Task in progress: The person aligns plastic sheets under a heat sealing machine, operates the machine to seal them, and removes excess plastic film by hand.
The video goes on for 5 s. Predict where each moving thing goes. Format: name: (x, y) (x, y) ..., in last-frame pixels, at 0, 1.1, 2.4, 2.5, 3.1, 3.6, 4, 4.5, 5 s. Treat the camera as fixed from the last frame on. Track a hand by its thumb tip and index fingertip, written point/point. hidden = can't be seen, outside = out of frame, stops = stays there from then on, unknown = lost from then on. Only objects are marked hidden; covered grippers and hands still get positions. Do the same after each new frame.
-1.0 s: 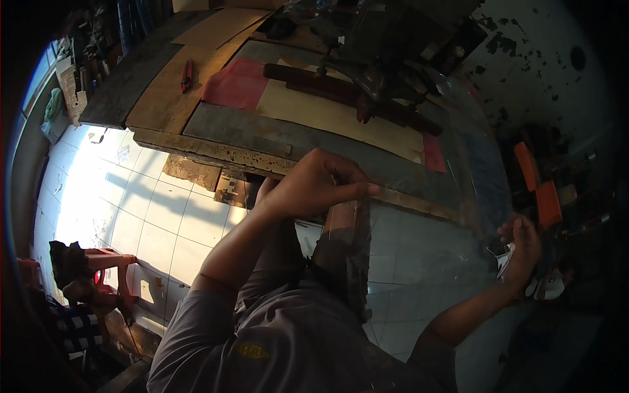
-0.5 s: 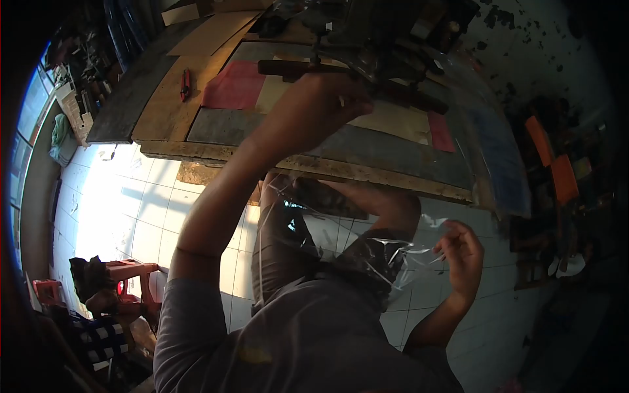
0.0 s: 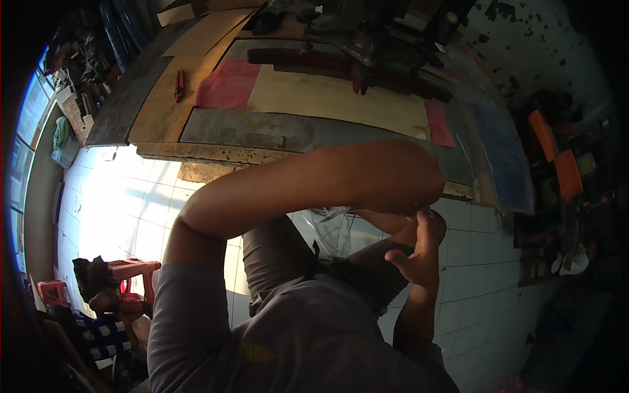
clear plastic sheet: (336, 222) (347, 172) (348, 170) (347, 171) (345, 171) (345, 175) (344, 182) (341, 186) (340, 185)
left hand: (415, 207)/(412, 198) (343, 127)/(343, 116) (345, 143)/(343, 134) (345, 142)/(341, 129) (346, 136)/(339, 117) (344, 135)/(338, 117) (342, 150)/(336, 124) (338, 146)/(337, 132) (335, 144)/(337, 134)
right hand: (387, 244)/(407, 203) (388, 140)/(382, 131) (384, 150)/(382, 140) (382, 148)/(385, 135) (382, 146)/(389, 133) (382, 144)/(388, 132) (383, 144)/(387, 133) (385, 150)/(387, 136) (383, 151)/(386, 136)

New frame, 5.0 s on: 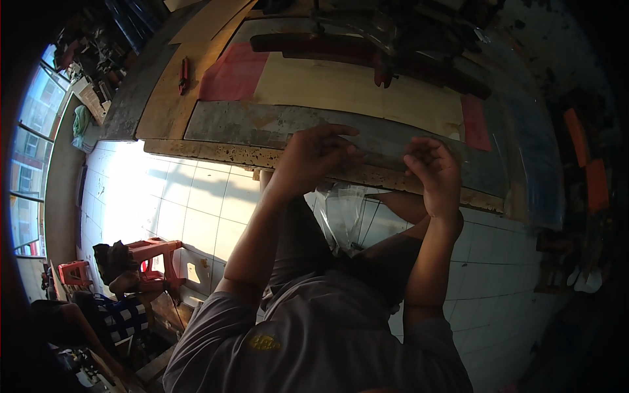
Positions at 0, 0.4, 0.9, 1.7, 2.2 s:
clear plastic sheet: (354, 196) (354, 195) (360, 179) (368, 142) (364, 133)
left hand: (350, 149)/(353, 134) (349, 148)/(352, 133) (351, 127)/(343, 105) (353, 100)/(358, 86) (352, 112)/(362, 87)
right hand: (408, 158)/(412, 140) (404, 161)/(410, 138) (401, 135)/(408, 118) (399, 102)/(394, 90) (388, 117)/(391, 90)

